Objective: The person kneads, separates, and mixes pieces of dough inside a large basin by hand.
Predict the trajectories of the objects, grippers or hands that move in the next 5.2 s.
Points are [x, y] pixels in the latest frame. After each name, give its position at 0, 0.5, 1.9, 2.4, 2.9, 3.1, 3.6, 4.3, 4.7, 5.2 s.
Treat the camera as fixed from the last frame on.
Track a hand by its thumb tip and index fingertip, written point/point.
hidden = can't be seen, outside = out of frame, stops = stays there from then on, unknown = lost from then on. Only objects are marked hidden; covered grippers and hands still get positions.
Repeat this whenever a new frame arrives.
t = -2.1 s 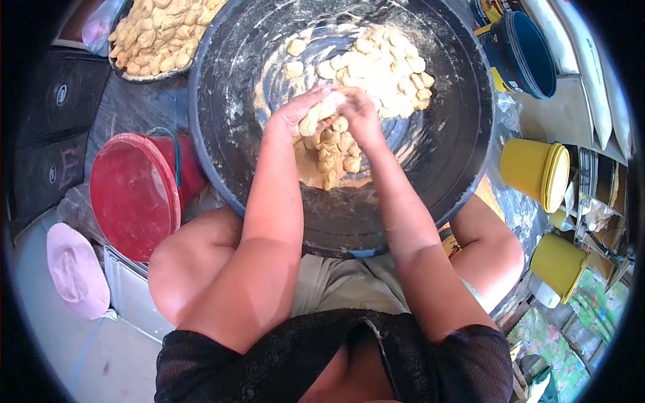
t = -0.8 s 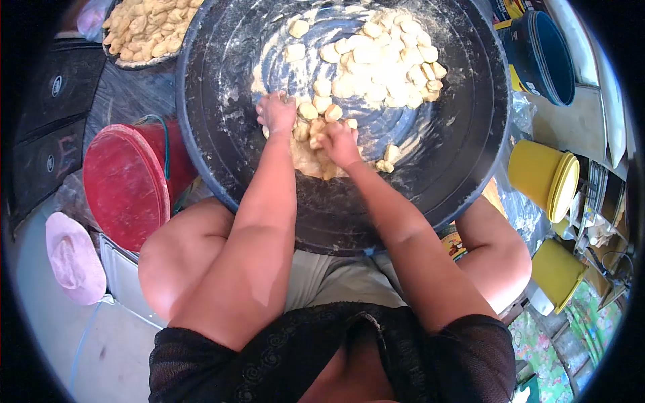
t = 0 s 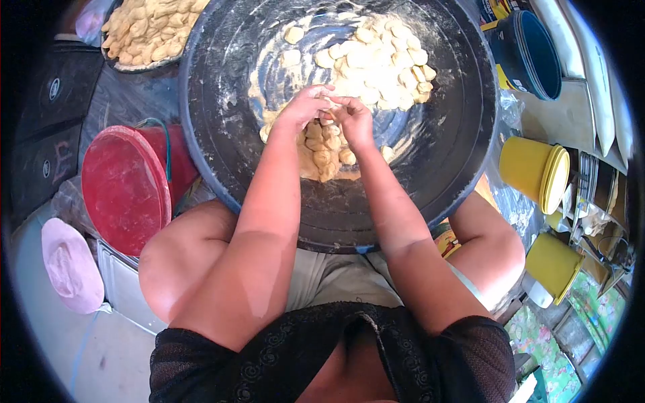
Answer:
large pale dough lump: [365, 75] [365, 75] [365, 75] [370, 64] [364, 59] [366, 61] [363, 70] [365, 70] [364, 75] [365, 117]
bunch of floured dough pieces: [324, 147] [324, 147] [324, 147] [324, 147] [324, 147] [324, 147] [324, 147] [351, 121] [407, 242] [407, 242]
left hand: [334, 105]/[336, 95] [295, 103]/[279, 91] [325, 67]/[324, 54] [308, 60]/[311, 52] [349, 75]/[347, 60] [348, 80]/[348, 66] [340, 72]/[334, 65] [358, 65]/[345, 51] [374, 60]/[368, 63] [363, 98]/[369, 98]
right hand: [335, 109]/[335, 100] [378, 132]/[382, 148] [320, 58]/[321, 48] [341, 69]/[352, 51] [374, 79]/[372, 64] [384, 79]/[386, 71] [387, 94]/[394, 83] [351, 115]/[363, 100] [391, 79]/[382, 89] [401, 100]/[393, 96]

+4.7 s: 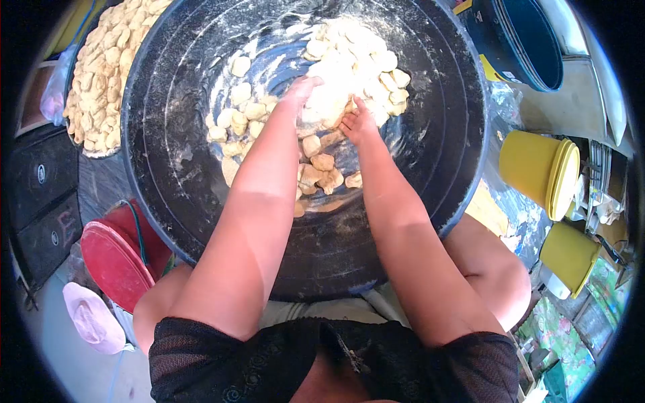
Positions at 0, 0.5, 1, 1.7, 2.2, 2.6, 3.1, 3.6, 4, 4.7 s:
large pale dough lump: [329, 93] [326, 169] outside outside outside outside outside outside outside outside
left hand: [329, 80]/[325, 82] [306, 145]/[319, 138] outside outside/[293, 332] outside/[293, 352] outside/[289, 328] [219, 382]/[288, 321] [284, 397]/[283, 337] [270, 392]/[262, 334] outside/[251, 352]
right hand: [355, 96]/[349, 107] [351, 141]/[344, 132] outside [316, 391]/[290, 381] outside/[294, 401] outside outside/[297, 388] [373, 399]/[319, 355] [336, 371]/[289, 369] [374, 394]/[333, 390]

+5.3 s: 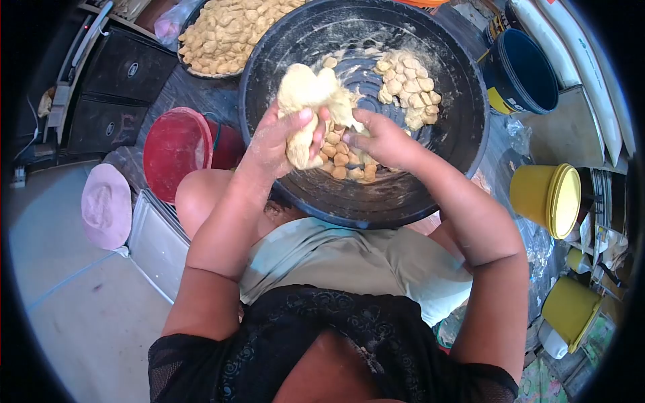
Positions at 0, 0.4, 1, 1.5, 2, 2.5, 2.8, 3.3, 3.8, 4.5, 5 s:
large pale dough lump: [305, 106] [307, 111] [312, 117] [335, 144] [311, 107] hidden hidden hidden hidden hidden hidden
clump of stuck dough pieces: [409, 87] [409, 87] [409, 87] [409, 87] [409, 87] [409, 87] [409, 87] [409, 87] [409, 87] [397, 73] [391, 74]
bunch of floured dough pieces: [343, 157] [343, 157] [343, 157] [343, 157] [343, 157] [343, 157] [339, 98] [334, 58] [334, 94] [337, 123] [337, 123]
left hand: [305, 112]/[318, 89] [289, 94]/[324, 88] [303, 102]/[328, 91] [340, 144]/[340, 94] [307, 97]/[312, 84] [300, 114]/[301, 114] [307, 117]/[307, 125] [324, 88]/[326, 87] [333, 123]/[321, 112] [342, 110]/[337, 112] [338, 101]/[336, 104]
right hand: [341, 141]/[339, 119] [342, 144]/[340, 85] [367, 96]/[366, 81] [351, 127]/[343, 104] [350, 129]/[339, 107] [409, 136]/[421, 142] [370, 138]/[359, 159] [360, 75]/[366, 74] [358, 133]/[350, 117] [409, 62]/[414, 58] [389, 73]/[404, 63]

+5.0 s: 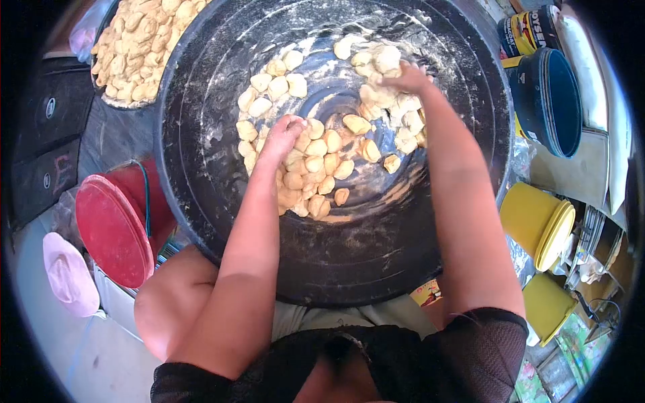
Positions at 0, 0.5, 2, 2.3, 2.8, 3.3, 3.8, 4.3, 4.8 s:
clump of stuck dough pieces: [391, 93] [381, 100] [403, 118] stops
left hand: [305, 124]/[303, 124] [304, 123]/[300, 120] [279, 82]/[279, 78] [260, 91]/[249, 82] [330, 117]/[337, 116] [290, 107]/[286, 97] [301, 116]/[297, 106] [281, 116]/[277, 106] [241, 91]/[236, 90]
right hand: [381, 77]/[400, 59] [362, 92]/[374, 89] [290, 115]/[300, 90] [323, 122]/[331, 87] [347, 118]/[343, 104] [344, 113]/[346, 99] [358, 101]/[358, 89] [341, 101]/[347, 93] [341, 104]/[343, 101]

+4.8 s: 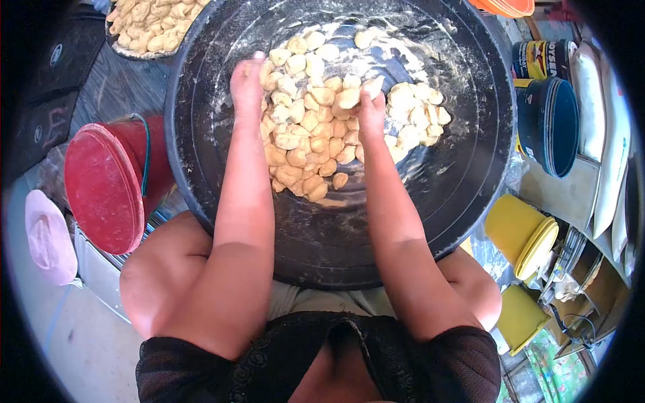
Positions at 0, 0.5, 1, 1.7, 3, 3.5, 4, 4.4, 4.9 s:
clump of stuck dough pieces: [416, 112] [416, 112] [416, 112] [413, 117] [326, 109] [325, 107] [337, 114] [327, 110] [326, 106]
left hand: [264, 60]/[258, 59] [315, 86]/[314, 81] [296, 88]/[289, 82] [347, 106]/[346, 102] [304, 86]/[331, 80] [306, 85]/[339, 72] [335, 89]/[357, 85] [318, 98]/[354, 75] [317, 73]/[347, 69]
right hand: [359, 90]/[360, 88] [361, 100]/[388, 92] [354, 97]/[367, 72] [403, 95]/[422, 98] [352, 101]/[354, 81] [379, 91]/[386, 78] [410, 64]/[409, 48] [392, 67]/[392, 60] [358, 94]/[370, 69]

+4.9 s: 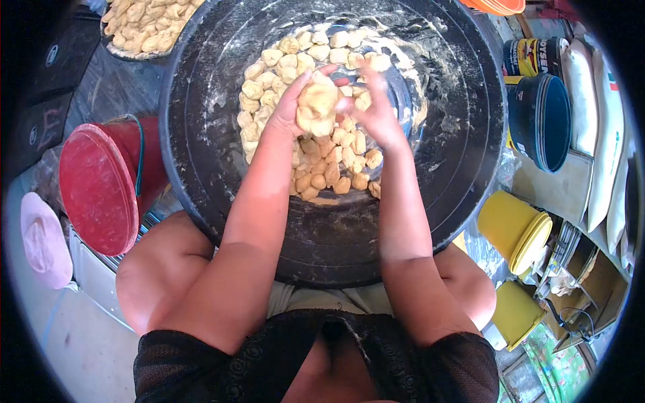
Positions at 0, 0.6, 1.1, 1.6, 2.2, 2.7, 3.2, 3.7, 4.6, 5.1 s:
clump of stuck dough pieces: [317, 104] [316, 103] [307, 103] [310, 102] [325, 92] hidden hidden hidden hidden hidden
bunch of floured dough pieces: [326, 161] [326, 161] [326, 161] [326, 161] [326, 161] [326, 161] [326, 161] [316, 134] [307, 148] [355, 123]
left hand: [308, 72]/[338, 68] [314, 78]/[340, 68] [305, 86]/[333, 65] [307, 71]/[332, 64] [320, 77]/[331, 72] [291, 58]/[302, 60] [328, 99]/[319, 83] [279, 90]/[260, 78] [281, 111]/[273, 122] [323, 104]/[322, 104]
right hand: [348, 92]/[361, 67] [346, 81]/[358, 61] [400, 69]/[416, 50] [342, 90]/[357, 65] [331, 99]/[344, 73] [377, 93]/[389, 86] [389, 91]/[398, 74] [287, 179]/[292, 151] [380, 155]/[372, 176] [372, 113]/[354, 105]

